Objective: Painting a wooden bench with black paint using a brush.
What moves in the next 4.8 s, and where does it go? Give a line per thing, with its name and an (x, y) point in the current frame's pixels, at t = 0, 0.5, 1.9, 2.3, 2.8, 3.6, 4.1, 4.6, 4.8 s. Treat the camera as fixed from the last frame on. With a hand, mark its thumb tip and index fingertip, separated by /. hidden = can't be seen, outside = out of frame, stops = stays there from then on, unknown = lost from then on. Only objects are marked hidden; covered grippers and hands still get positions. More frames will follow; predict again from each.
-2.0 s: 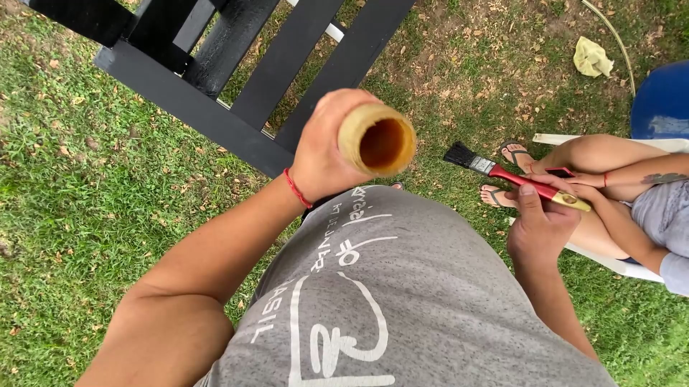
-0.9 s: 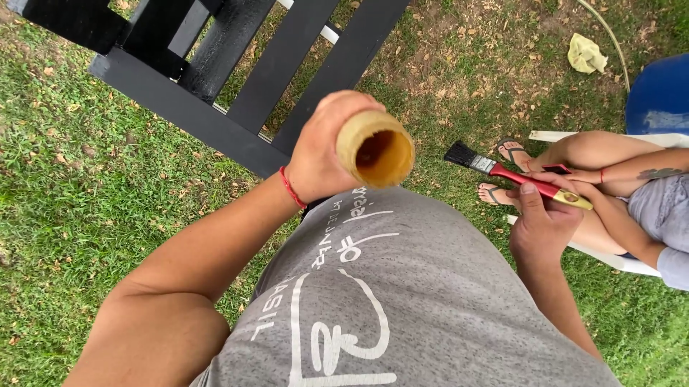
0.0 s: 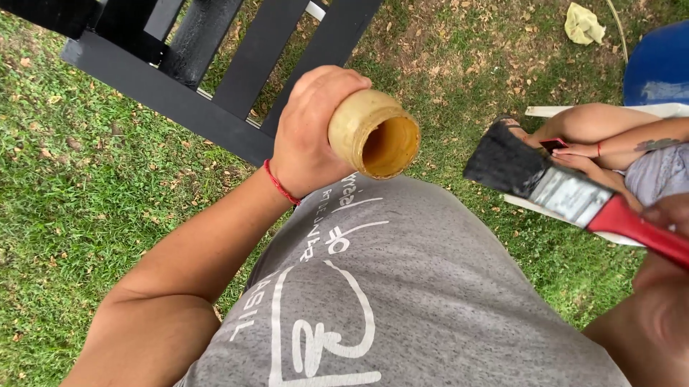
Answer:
glass jar of amber varnish: (369, 131) (381, 131) (353, 120) (284, 91) (243, 13) (211, 23) (183, 91) (187, 100) (189, 102)
red-handled paintbrush: (619, 218) (557, 229) (476, 145) (389, 86) outside outside (240, 2) (232, 71) (236, 67)
left hand: (388, 139)/(365, 87) (399, 137)/(372, 84) (363, 109)/(341, 70) (293, 82)/(258, 48) (278, 17)/outside (227, 10)/(183, 8) (175, 107)/(176, 91) (207, 91)/(174, 95) (205, 93)/(174, 99)
right hand: (661, 258)/(658, 214) (614, 293)/(642, 244) (452, 152)/(480, 124) (380, 94)/(403, 60) outside outside outside (233, 69)/(232, 67) (243, 62)/(240, 60)

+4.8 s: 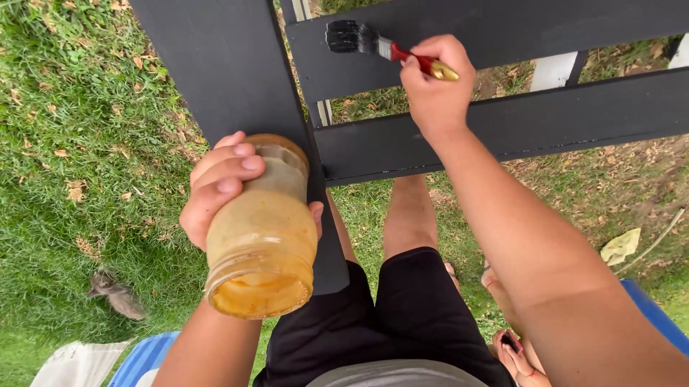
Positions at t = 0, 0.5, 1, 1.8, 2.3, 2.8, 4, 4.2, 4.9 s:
glass jar of amber varnish: (263, 224) (263, 213) (265, 211) (268, 211) (273, 212) (274, 213) stops
red-handled paintbrush: (395, 53) (383, 61) (383, 58) (370, 56) (374, 60) (471, 35) (368, 56) (378, 45) (370, 57)
left hand: (317, 209)/(231, 186) (319, 203)/(236, 175) (319, 201)/(238, 174) (324, 204)/(246, 167) (327, 202)/(251, 168) (330, 204)/(252, 171) (332, 206)/(254, 172) stops
right hand: (413, 59)/(414, 56) (393, 67)/(394, 66) (389, 62)/(390, 62) (379, 63)/(378, 66) (378, 64)/(378, 69) (474, 48)/(473, 49) (366, 60)/(367, 64) (387, 52)/(386, 59) (368, 66)/(370, 68)

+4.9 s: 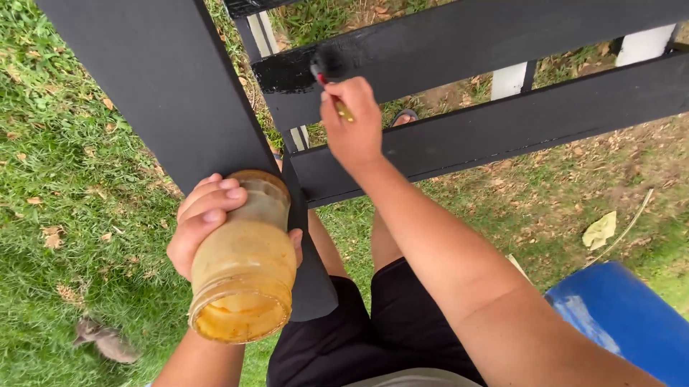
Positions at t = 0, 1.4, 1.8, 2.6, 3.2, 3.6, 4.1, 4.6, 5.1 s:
red-handled paintbrush: (328, 87) (297, 96) (297, 138) (286, 98) (333, 110) (289, 155) (329, 124) (298, 150) (306, 156)
right hand: (327, 95)/(329, 97) (301, 101)/(298, 104) (307, 143)/(311, 153) (288, 105)/(287, 106) (338, 119)/(335, 123) (290, 162)/(293, 164) (335, 131)/(333, 138) (301, 161)/(298, 159) (309, 167)/(311, 172)

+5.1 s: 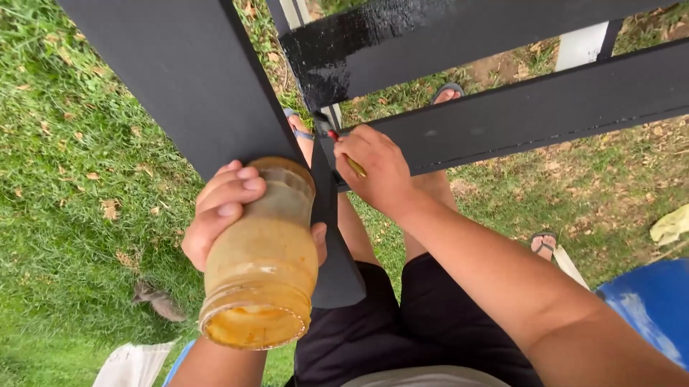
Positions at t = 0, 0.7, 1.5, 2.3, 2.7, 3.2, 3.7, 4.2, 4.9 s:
red-handled paintbrush: (337, 141) (318, 138) (383, 76) (380, 69) (392, 86) (390, 84) (359, 121) (314, 81) (323, 70)
right hand: (340, 153)/(342, 158) (322, 148)/(323, 157) (387, 87)/(385, 102) (387, 72)/(385, 85) (393, 98)/(386, 104) (392, 92)/(388, 101) (357, 137)/(358, 136) (320, 87)/(318, 84) (324, 75)/(325, 75)

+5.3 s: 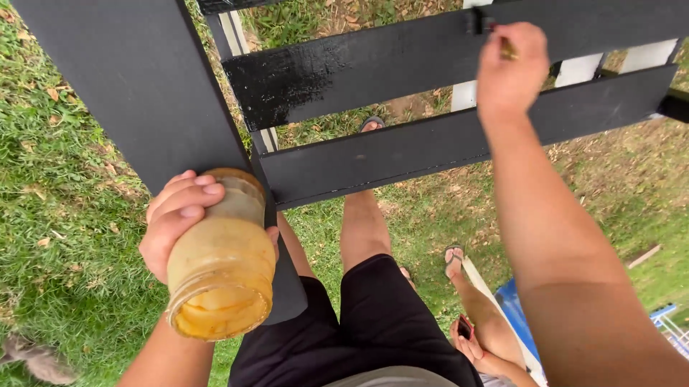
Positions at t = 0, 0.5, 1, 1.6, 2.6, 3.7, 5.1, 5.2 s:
glass jar of amber varnish: (223, 253) (221, 254) (223, 254) (222, 256) (225, 255) (218, 244) outside outside
red-handled paintbrush: (493, 33) (340, 69) (385, 45) (409, 58) (430, 41) (530, 166) outside outside
right hand: (499, 38)/(496, 34) (329, 77)/(327, 76) (390, 49)/(389, 43) (408, 74)/(399, 75) (428, 57)/(425, 55) (542, 157)/(546, 150) outside outside

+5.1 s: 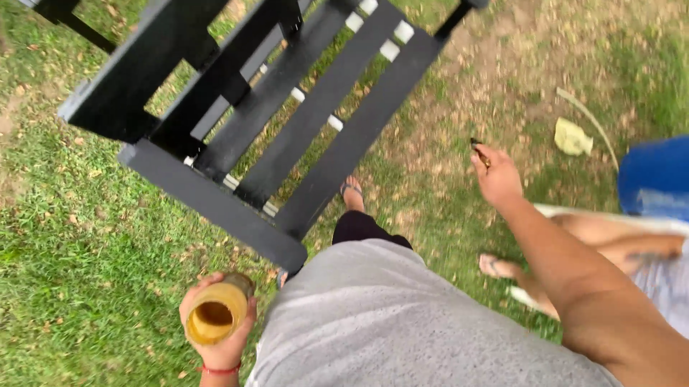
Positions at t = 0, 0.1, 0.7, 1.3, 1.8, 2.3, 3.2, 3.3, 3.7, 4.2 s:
glass jar of amber varnish: (220, 307) (203, 336) outside outside outside outside outside outside outside outside
red-handled paintbrush: (480, 153) (473, 193) (481, 341) (445, 345) (451, 380) outside outside outside outside (354, 385)
left hand: (253, 305)/(205, 281) (238, 334)/(188, 311) outside/(170, 376) outside outside outside outside outside outside outside/(123, 381)
right hand: (475, 156)/(478, 148) (470, 194)/(471, 186) (486, 342)/(478, 333) (443, 353)/(443, 343) outside/(453, 368) outside outside outside outside outside

